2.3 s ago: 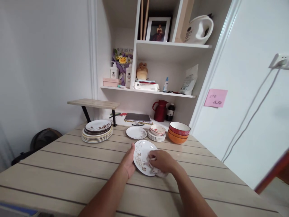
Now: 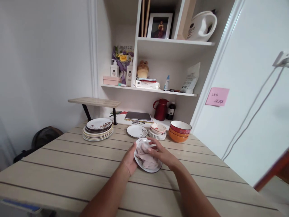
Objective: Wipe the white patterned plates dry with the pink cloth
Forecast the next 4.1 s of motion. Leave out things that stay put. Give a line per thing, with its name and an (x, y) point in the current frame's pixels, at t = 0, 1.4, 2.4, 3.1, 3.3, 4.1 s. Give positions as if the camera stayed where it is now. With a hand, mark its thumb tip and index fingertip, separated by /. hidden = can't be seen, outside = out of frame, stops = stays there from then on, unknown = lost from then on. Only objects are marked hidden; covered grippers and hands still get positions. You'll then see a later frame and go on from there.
pink cloth: (147, 157) (148, 166) (149, 163) (153, 145) (152, 144) (144, 148)
left hand: (137, 141)/(146, 142) (137, 142)/(144, 143) (132, 140)/(144, 142) (141, 145)/(140, 141) (141, 144)/(142, 141) (136, 141)/(146, 142)
right hand: (149, 150)/(147, 140) (151, 170)/(145, 163) (149, 167)/(145, 160) (155, 148)/(155, 143) (155, 148)/(154, 143) (145, 165)/(141, 165)

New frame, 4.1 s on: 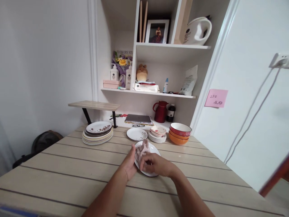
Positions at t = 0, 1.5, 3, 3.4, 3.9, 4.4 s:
white floral plate: (147, 159) (148, 158) (151, 163) (149, 159) (151, 162) (150, 159)
pink cloth: (144, 151) (154, 148) (144, 159) (154, 156) (142, 151) (156, 158)
left hand: (135, 144)/(146, 145) (142, 148)/(142, 143) (134, 145)/(149, 147) (141, 148)/(145, 145) (141, 147)/(147, 146) (145, 150)/(144, 146)
right hand: (145, 170)/(140, 169) (156, 149)/(153, 143) (144, 162)/(139, 154) (154, 157)/(153, 151) (143, 156)/(139, 148) (157, 158)/(155, 153)

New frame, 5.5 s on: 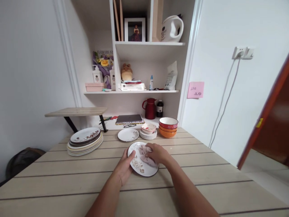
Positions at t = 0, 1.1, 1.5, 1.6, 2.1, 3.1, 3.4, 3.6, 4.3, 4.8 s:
white floral plate: (143, 159) (141, 159) (143, 157) (143, 158) (142, 159) (141, 159) (143, 159) (145, 160) (138, 155) (142, 140)
pink cloth: (147, 156) (147, 168) (145, 143) (143, 142) (141, 163) (148, 169) (149, 148) (139, 147) (136, 160) (145, 140)
left hand: (136, 151)/(134, 146) (133, 149)/(134, 145) (136, 151)/(133, 143) (135, 150)/(135, 143) (132, 148)/(136, 147) (134, 149)/(136, 148) (137, 153)/(134, 148) (135, 150)/(138, 147) (130, 149)/(129, 147) (123, 147)/(124, 147)
right hand: (147, 156)/(145, 149) (149, 167)/(144, 160) (146, 144)/(145, 140) (142, 145)/(141, 140) (144, 167)/(137, 159) (151, 171)/(145, 167) (151, 149)/(149, 146) (142, 152)/(137, 146) (139, 177)/(133, 160) (144, 146)/(144, 141)

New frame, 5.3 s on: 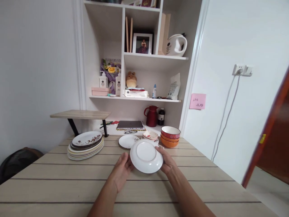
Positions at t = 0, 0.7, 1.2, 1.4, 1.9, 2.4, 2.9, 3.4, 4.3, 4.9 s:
white floral plate: (146, 156) (144, 161) (146, 165) (145, 165) (145, 163) (145, 166) (149, 170) (144, 164) (128, 150) (148, 165)
pink cloth: (159, 147) (161, 152) (152, 152) (148, 152) (157, 143) (140, 149) (131, 162) (143, 148) (128, 153) (157, 145)
left hand: (129, 153)/(130, 151) (137, 160)/(140, 156) (139, 161)/(142, 158) (139, 161)/(142, 157) (139, 161)/(141, 158) (141, 161)/(142, 157) (144, 165)/(143, 160) (140, 160)/(142, 157) (122, 153)/(125, 148) (140, 161)/(144, 159)
right hand: (154, 148)/(155, 145) (163, 142)/(160, 145) unknown

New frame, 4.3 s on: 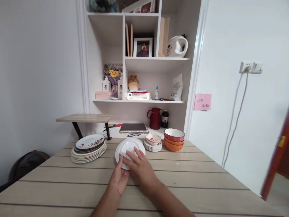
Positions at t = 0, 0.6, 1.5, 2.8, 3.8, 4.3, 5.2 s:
white floral plate: (130, 153) (150, 169) (137, 159) (144, 170) (146, 170) (145, 169) (145, 168)
pink cloth: (130, 157) (160, 148) (143, 161) (144, 174) (138, 163) (153, 162) (153, 167)
left hand: (124, 156)/(127, 151) (142, 165)/(146, 163) (126, 155)/(138, 156) (137, 161)/(138, 157) (134, 156)/(142, 156) (137, 159)/(140, 156) (138, 159)/(138, 155)
right hand: (133, 167)/(123, 158) (160, 144)/(155, 142) (144, 166)/(140, 162) (151, 168)/(147, 150) (136, 170)/(134, 165) (155, 169)/(151, 167) (158, 175)/(156, 171)

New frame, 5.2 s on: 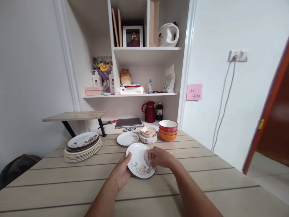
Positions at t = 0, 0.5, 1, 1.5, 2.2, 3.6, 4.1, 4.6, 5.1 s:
pink cloth: (149, 158) (134, 149) (149, 164) (140, 148) (142, 169) (144, 147) (145, 177) (147, 151) (133, 156)
left hand: (133, 153)/(134, 148) (131, 151)/(138, 149) (133, 152)/(135, 148) (132, 151)/(136, 148) (130, 150)/(137, 150) (137, 156)/(133, 147) (134, 154)/(133, 147) (130, 151)/(137, 148) (127, 150)/(139, 149)
right hand: (153, 165)/(151, 162) (137, 156)/(134, 146) (155, 170)/(149, 162) (143, 153)/(140, 146) (147, 178)/(141, 170) (145, 154)/(145, 147) (147, 184)/(144, 174) (148, 157)/(148, 152) (135, 165)/(132, 158)

